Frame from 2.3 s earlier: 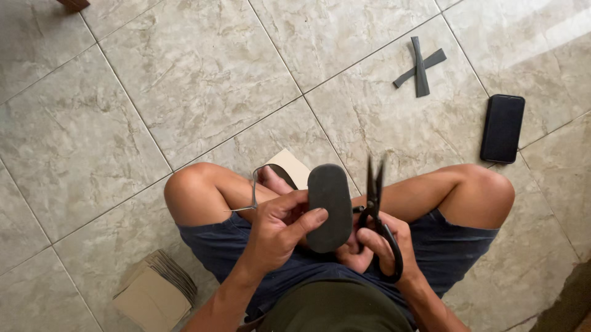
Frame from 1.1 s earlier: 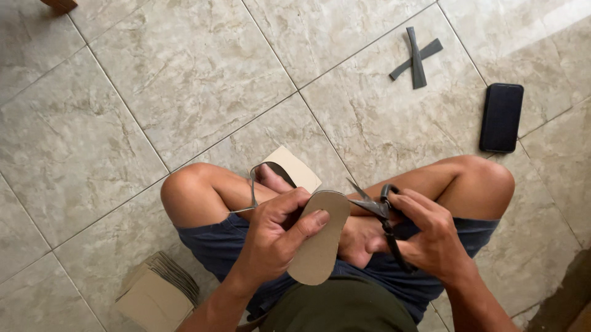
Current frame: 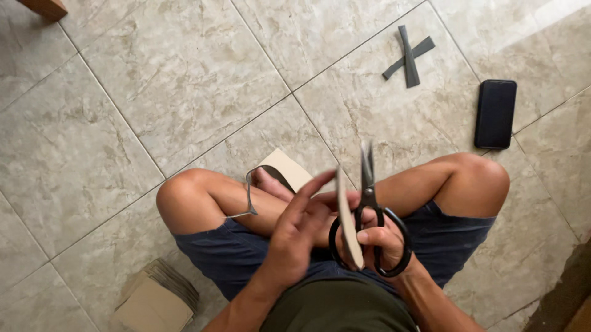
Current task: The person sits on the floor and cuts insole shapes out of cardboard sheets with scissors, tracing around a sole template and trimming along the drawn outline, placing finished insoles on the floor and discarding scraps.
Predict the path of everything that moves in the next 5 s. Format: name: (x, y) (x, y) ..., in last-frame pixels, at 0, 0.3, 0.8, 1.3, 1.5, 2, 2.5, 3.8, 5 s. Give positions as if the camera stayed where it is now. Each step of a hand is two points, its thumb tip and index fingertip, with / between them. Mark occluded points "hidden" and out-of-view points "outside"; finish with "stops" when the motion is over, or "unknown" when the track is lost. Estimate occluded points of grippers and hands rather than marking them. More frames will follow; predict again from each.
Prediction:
black scissors: (368, 198) (375, 193) (369, 198) (394, 185) (396, 179) (489, 176) (345, 167) (356, 222) (347, 230)
cardboard insole with dark backing: (348, 219) (335, 208) (325, 206) (345, 179) (345, 175) (407, 138) (283, 74) stops
cardboard piece with one insole outline: (285, 170) (285, 170) (285, 170) (285, 170) (285, 170) (295, 155) (256, 183) hidden hidden
left hand: (326, 207)/(333, 182) (329, 217)/(331, 204) (318, 207)/(324, 199) (304, 188)/(297, 168) (309, 188)/(294, 176) (306, 152)/(295, 145) (274, 168)/(272, 159) (314, 202)/(323, 199) (310, 218)/(313, 225)
right hand: (365, 237)/(351, 243) (363, 207)/(360, 210) (364, 218)/(355, 219) (367, 202)/(365, 196) (368, 196)/(366, 189) (422, 183)/(429, 170) (332, 170)/(340, 181) (335, 239)/(332, 223) (334, 255)/(335, 240)

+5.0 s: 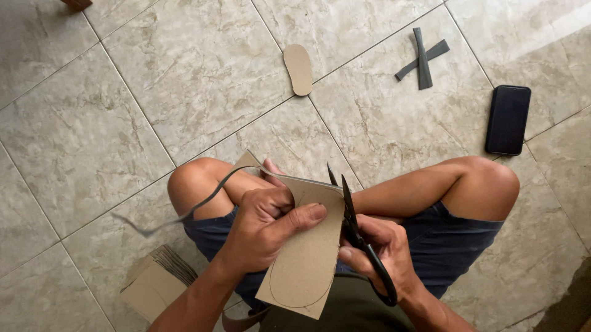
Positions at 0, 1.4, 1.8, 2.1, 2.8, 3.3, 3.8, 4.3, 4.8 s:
black scissors: (352, 226) (358, 217) (352, 218) (352, 218) (353, 222) (347, 220) (351, 225) (354, 234) (365, 242)
cardboard piece with one insole outline: (305, 249) (280, 216) (271, 210) (273, 204) (277, 195) (272, 185) (287, 175) (299, 188) (314, 207)
left hand: (317, 211)/(319, 218) (316, 199)/(301, 168) (310, 194)/(308, 192) (308, 194)/(311, 198) (312, 199)/(309, 204) (304, 202)/(302, 205) (294, 185)/(297, 200) (306, 194)/(305, 221) (319, 206)/(321, 217)
right hand: (338, 250)/(339, 236) (353, 249)/(337, 210) (348, 250)/(334, 220) (351, 250)/(336, 223) (351, 254)/(341, 234) (356, 263)/(336, 231) (351, 260)/(339, 233) (341, 259)/(348, 251) (346, 262)/(350, 251)

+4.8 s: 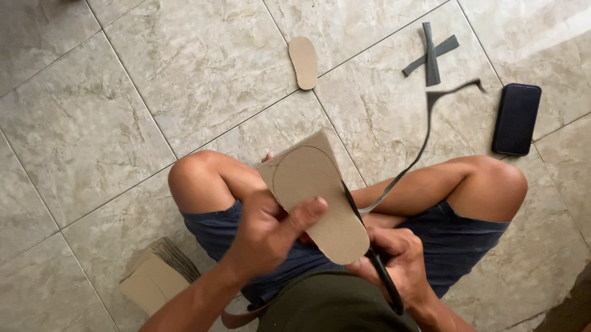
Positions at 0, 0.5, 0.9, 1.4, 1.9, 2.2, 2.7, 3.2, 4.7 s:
black scissors: (367, 240) (370, 231) (362, 232) (363, 238) (356, 230) (352, 229) (358, 218) (359, 223) (349, 230)
cardboard piece with one insole outline: (319, 201) (334, 222) (332, 232) (332, 253) (314, 254) (298, 248) (296, 218) (290, 213) (279, 202)
left hand: (322, 201)/(324, 213) (324, 204)/(336, 199) (324, 212)/(335, 207) (328, 228)/(332, 238) (321, 229)/(333, 236) (304, 233)/(313, 232) (315, 200)/(316, 173) (313, 205)/(319, 194) (298, 213)/(301, 217)
right hand: (347, 259)/(351, 248) (346, 250)/(348, 234) (343, 251)/(340, 224) (347, 249)/(344, 232) (338, 258)/(343, 246) (342, 264)/(340, 249) (354, 248)/(338, 223) (360, 254)/(344, 231) (355, 279)/(351, 253)

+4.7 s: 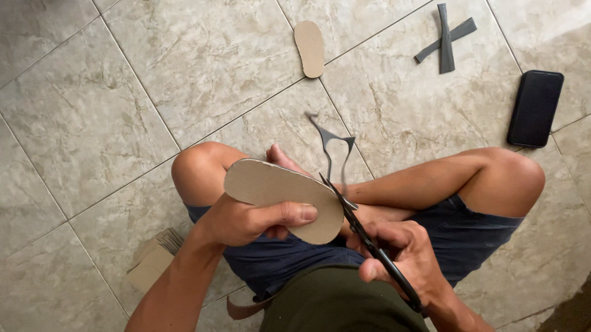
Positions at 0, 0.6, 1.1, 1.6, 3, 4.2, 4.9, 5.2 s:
black scissors: (356, 224) (370, 227) (391, 182) (385, 199) (442, 144) (392, 170) (292, 179) (304, 181)
cardboard piece with one insole outline: (284, 196) (283, 196) (347, 216) (347, 190) (392, 110) (313, 49) stops
cardboard sheet with two insole outlines: (151, 268) (151, 268) (151, 268) (151, 268) (151, 268) (151, 268) (151, 268) (194, 233)
left hand: (304, 208)/(307, 212) (300, 210)/(303, 209) (355, 209)/(369, 179) (328, 186)/(337, 165) (324, 164)/(317, 136) (370, 154)/(363, 120) (208, 225)/(169, 229) (235, 204)/(189, 195)
right hand: (362, 275)/(357, 247) (367, 259)/(379, 256) (392, 198)/(373, 206) (360, 220)/(361, 211) (392, 140)/(397, 144) (375, 181)/(383, 170) (293, 198)/(299, 193) (302, 204)/(300, 196)

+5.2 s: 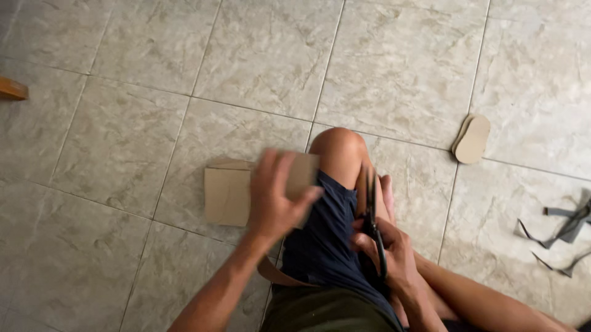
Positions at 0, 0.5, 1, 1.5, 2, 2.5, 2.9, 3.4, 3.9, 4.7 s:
black scissors: (372, 221) (454, 266) (438, 266) (426, 269) (418, 286) (419, 291) (417, 281) (426, 291) (416, 289) (421, 290)
cardboard sheet with two insole outlines: (291, 184) (428, 189) (514, 181) (505, 185) (486, 213) (480, 222) (468, 243) (493, 245) (485, 258) (455, 269)
left hand: (318, 191)/(292, 155) (385, 189)/(394, 189) (447, 221)/(438, 237) (441, 226)/(430, 241) (433, 228)/(417, 244) (432, 237)/(414, 257) (426, 238)/(403, 256) (441, 222)/(430, 232) (440, 229)/(419, 246) (435, 244)/(419, 256)
right hand: (357, 237)/(356, 229) (448, 277)/(425, 286) (431, 290)/(415, 246) (408, 294)/(405, 265) (398, 286)/(396, 279) (396, 285)/(394, 280) (402, 299)/(394, 290) (397, 291)/(405, 280) (401, 291)/(403, 287) (404, 300)/(400, 290)

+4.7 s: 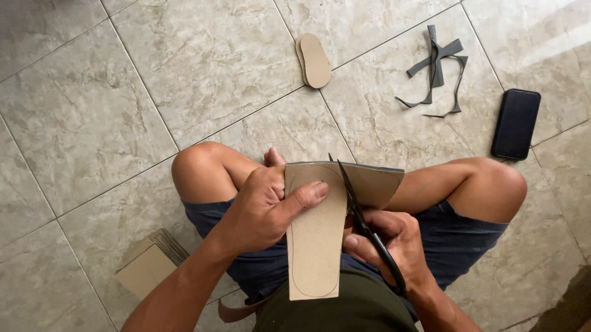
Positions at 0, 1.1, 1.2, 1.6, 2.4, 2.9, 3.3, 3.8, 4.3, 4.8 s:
black scissors: (358, 218) (358, 208) (358, 207) (360, 209) (360, 220) (352, 222) (358, 220) (357, 227) (356, 231) (359, 232)
cardboard sheet with two insole outlines: (325, 217) (293, 197) (292, 192) (294, 202) (289, 202) (279, 186) (292, 174) (300, 179) (311, 188) (323, 203)
left hand: (321, 191)/(323, 206) (336, 199)/(321, 161) (312, 182)/(300, 152) (319, 196)/(305, 167) (317, 199)/(321, 202) (301, 200)/(303, 203) (293, 177)/(295, 191) (306, 183)/(303, 199) (313, 191)/(314, 206) (320, 204)/(318, 224)
right hand: (349, 238)/(346, 229) (350, 240)/(344, 218) (348, 235)/(343, 216) (353, 238)/(347, 224) (357, 252)/(349, 234) (355, 263)/(339, 235) (354, 251)/(352, 238) (358, 263)/(349, 243) (352, 261)/(343, 235) (347, 242)/(342, 221)

